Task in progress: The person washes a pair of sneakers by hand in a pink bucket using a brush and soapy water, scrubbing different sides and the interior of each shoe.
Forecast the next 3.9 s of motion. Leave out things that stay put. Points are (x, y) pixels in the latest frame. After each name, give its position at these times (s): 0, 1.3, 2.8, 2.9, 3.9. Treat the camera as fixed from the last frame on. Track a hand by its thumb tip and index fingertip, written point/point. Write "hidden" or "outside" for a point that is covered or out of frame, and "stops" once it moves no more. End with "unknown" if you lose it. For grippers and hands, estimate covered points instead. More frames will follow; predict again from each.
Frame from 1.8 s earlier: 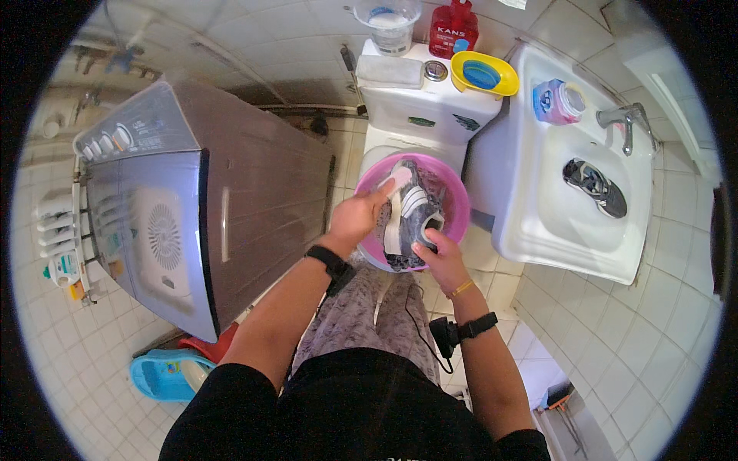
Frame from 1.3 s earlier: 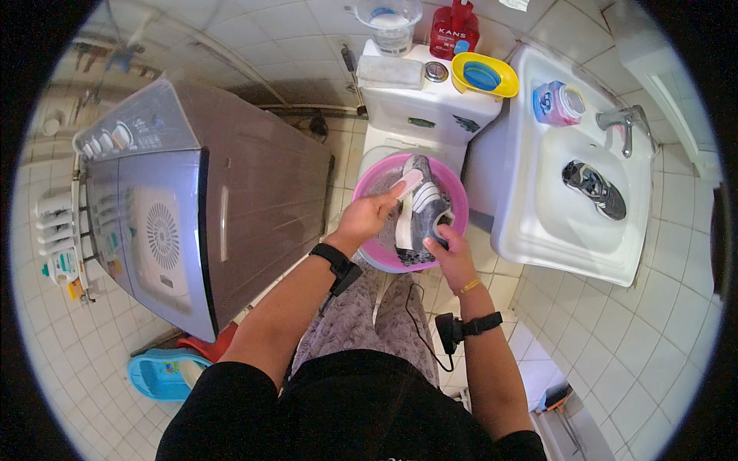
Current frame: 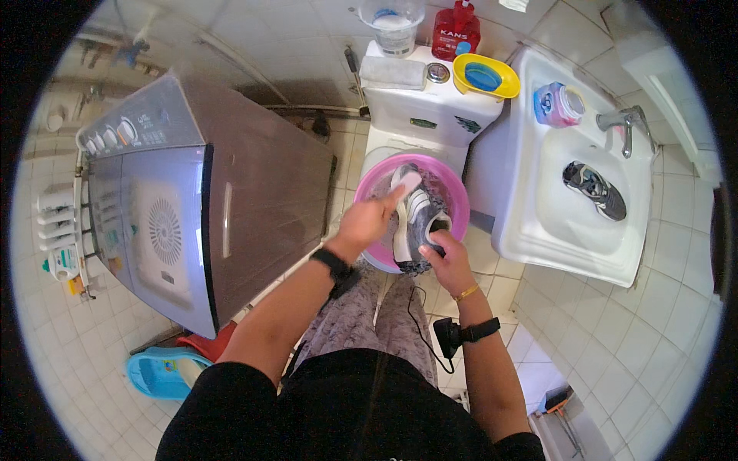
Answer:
gray sneaker with white stripes: (416, 219) (424, 216) (420, 207) (420, 205) (423, 184)
pale pink scrub brush: (405, 187) (409, 171) (407, 181) (411, 188) (420, 200)
left hand: (390, 204)/(403, 182) (393, 192)/(400, 174) (395, 214)/(410, 186) (394, 217)/(408, 189) (396, 230)/(422, 203)
right hand: (421, 251)/(427, 240) (454, 224)/(443, 223) (433, 204)/(422, 202) (434, 202)/(423, 202) (443, 194)/(439, 189)

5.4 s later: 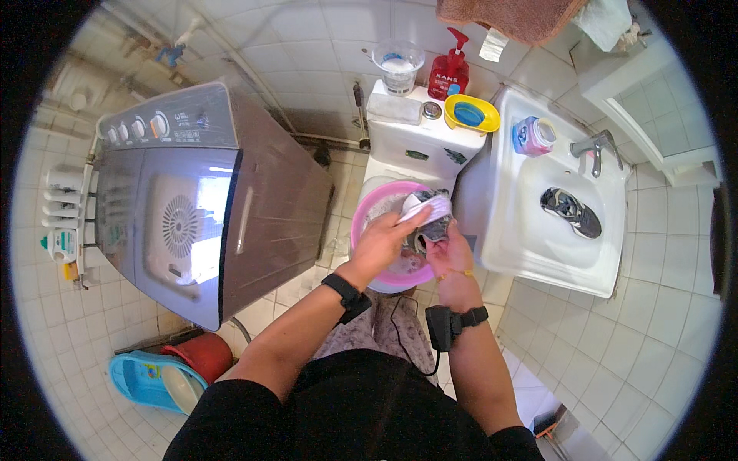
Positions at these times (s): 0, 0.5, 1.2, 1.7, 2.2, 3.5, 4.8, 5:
gray sneaker with white stripes: (429, 217) (428, 204) (426, 218) (440, 199) (432, 198) (431, 199) (415, 215) (408, 219)
pale pink scrub brush: (426, 211) (421, 225) (402, 211) (420, 206) (444, 216) (435, 203) (396, 194) (387, 200)
left hand: (394, 236)/(423, 212) (401, 245)/(430, 226) (387, 232)/(394, 205) (396, 226)/(401, 197) (420, 229)/(436, 202) (411, 221)/(423, 193) (384, 216)/(383, 187) (383, 215)/(379, 189)
right hand: (454, 221)/(444, 213) (453, 216)/(442, 208) (452, 212)/(445, 210) (465, 198)/(458, 196) (460, 205)/(452, 203) (458, 197)/(448, 197) (419, 211)/(423, 203) (395, 240)/(415, 218)

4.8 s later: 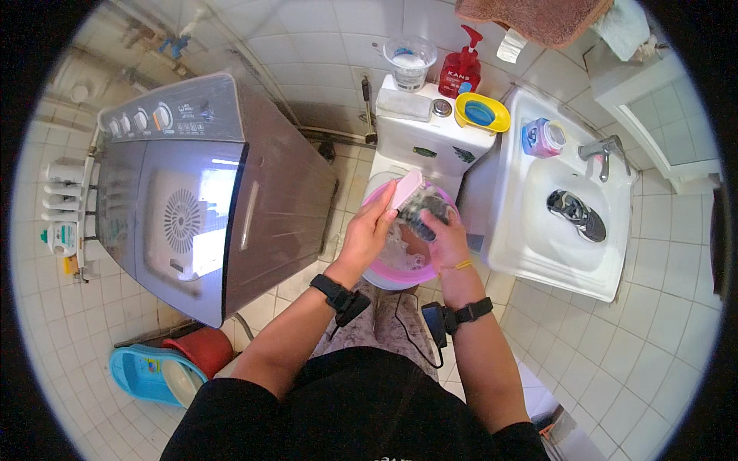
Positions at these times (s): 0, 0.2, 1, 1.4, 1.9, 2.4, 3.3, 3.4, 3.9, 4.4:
gray sneaker with white stripes: (422, 212) (415, 216) (409, 233) (426, 225) (433, 212) (429, 209) (436, 205) (425, 207) (436, 204) (438, 209)
pale pink scrub brush: (404, 191) (395, 196) (412, 199) (411, 175) (400, 219) (405, 212) (415, 216) (415, 216) (415, 216) (424, 224)
left hand: (392, 213)/(391, 184) (390, 212)/(386, 186) (404, 214)/(400, 206) (414, 198)/(417, 192) (378, 226)/(376, 218) (403, 224)/(411, 217) (403, 224)/(419, 218) (403, 209)/(405, 208) (405, 217)/(410, 216) (420, 228)/(432, 220)
right hand: (427, 209)/(430, 201) (401, 238)/(421, 215) (424, 238)/(429, 227) (450, 224)/(421, 221) (448, 215)/(431, 209) (438, 218)/(428, 210) (443, 216)/(435, 209) (431, 217)/(423, 212) (448, 211)/(437, 204) (452, 218)/(438, 214)

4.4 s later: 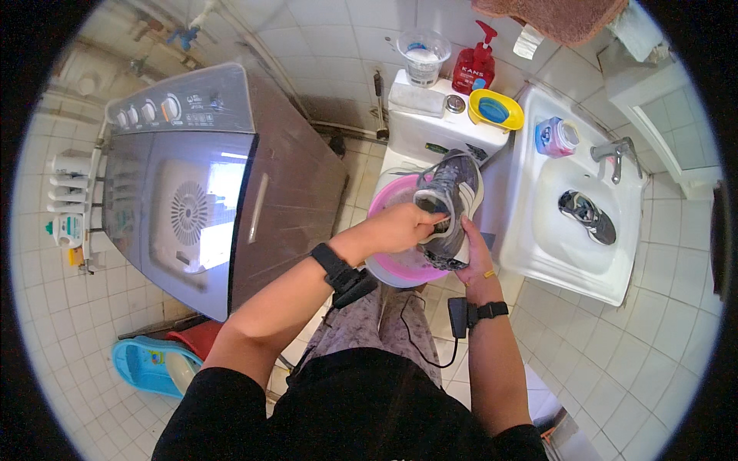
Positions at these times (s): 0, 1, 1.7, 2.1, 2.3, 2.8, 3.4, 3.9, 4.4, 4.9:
pale pink scrub brush: (436, 221) (426, 225) (423, 223) (416, 225) (421, 219) (414, 206) (436, 217) (423, 230) (427, 210) (425, 204)
left hand: (432, 225)/(444, 217) (413, 232)/(427, 221) (418, 223)/(430, 213) (403, 231)/(415, 226) (416, 219)/(426, 211) (405, 216)/(421, 207) (432, 220)/(439, 213) (409, 238)/(422, 228) (402, 232)/(421, 216) (398, 227)/(420, 209)
right hand: (464, 216)/(449, 211) (461, 216)/(465, 199) (460, 216)/(470, 197) (463, 216)/(471, 200) (463, 218)/(470, 199) (466, 215)/(473, 198) (454, 224)/(454, 210) (457, 224)/(460, 210) (469, 209)/(454, 206) (457, 204)/(440, 204)

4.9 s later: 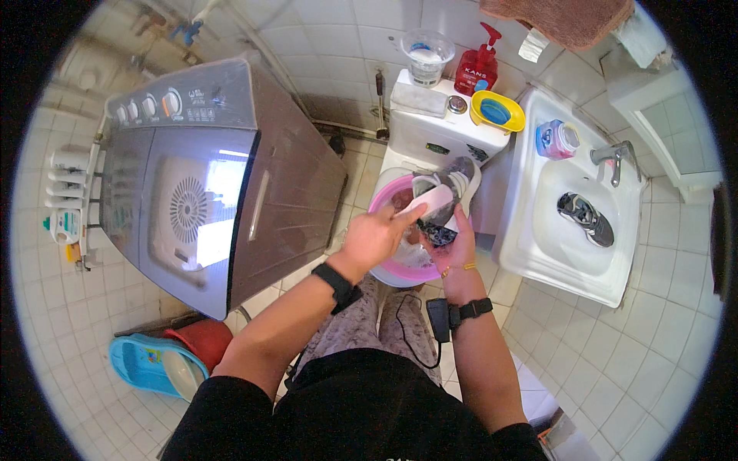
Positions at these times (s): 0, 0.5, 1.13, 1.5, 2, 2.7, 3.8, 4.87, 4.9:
gray sneaker with white stripes: (449, 199) (431, 200) (420, 211) (419, 216) (422, 219) (430, 212) (429, 205) (421, 212) (423, 212)
pale pink scrub brush: (428, 204) (433, 191) (427, 177) (406, 164) (414, 163) (435, 191) (438, 213) (415, 173) (418, 176)
left hand: (401, 227)/(423, 209) (417, 207)/(436, 190) (407, 201)/(428, 181) (395, 186)/(411, 164) (399, 184)/(414, 163) (413, 213)/(434, 192) (416, 241)/(441, 222) (398, 199)/(417, 179) (398, 201)/(417, 181)
right hand: (459, 204)/(442, 204) (447, 211)/(440, 208) (432, 230)/(441, 210) (434, 236)/(440, 215) (436, 241)/(442, 217) (447, 232)/(450, 215) (442, 236)/(446, 212) (451, 227)/(436, 220) (451, 227)/(437, 221)

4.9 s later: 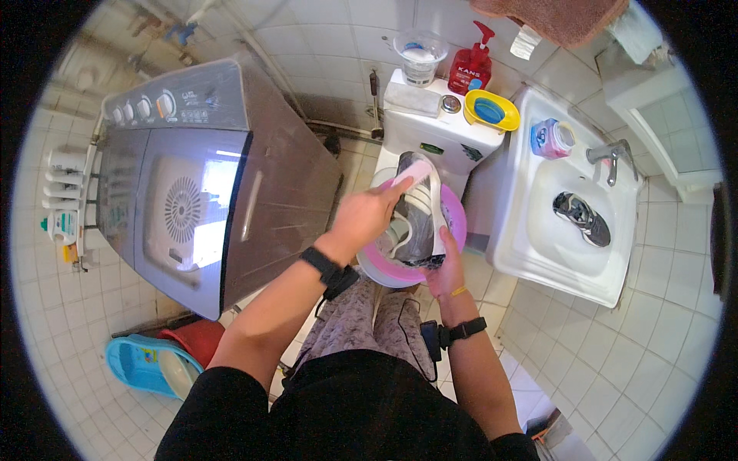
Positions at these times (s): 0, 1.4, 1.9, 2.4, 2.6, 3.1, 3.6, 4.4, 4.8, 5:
gray sneaker with white stripes: (416, 212) (415, 217) (424, 213) (426, 212) (418, 211) (436, 206) (437, 203) (435, 199) (435, 199) (449, 197)
pale pink scrub brush: (411, 176) (399, 157) (416, 179) (405, 177) (392, 147) (404, 167) (409, 175) (389, 151) (391, 148) (412, 182)
left hand: (390, 202)/(409, 181) (386, 178)/(397, 156) (401, 197)/(410, 170) (398, 205)/(410, 178) (384, 168)/(393, 146) (388, 184)/(398, 163) (393, 194)/(407, 169) (383, 173)/(387, 150) (389, 172)/(393, 155) (401, 199)/(405, 176)
right hand: (444, 227)/(430, 221) (451, 239)/(433, 230) (457, 234)/(438, 228) (465, 231)/(443, 225) (457, 231)/(433, 225) (467, 232)/(432, 226) (471, 230)/(432, 223) (473, 233)/(431, 225) (471, 230)/(433, 219) (479, 226)/(441, 212)

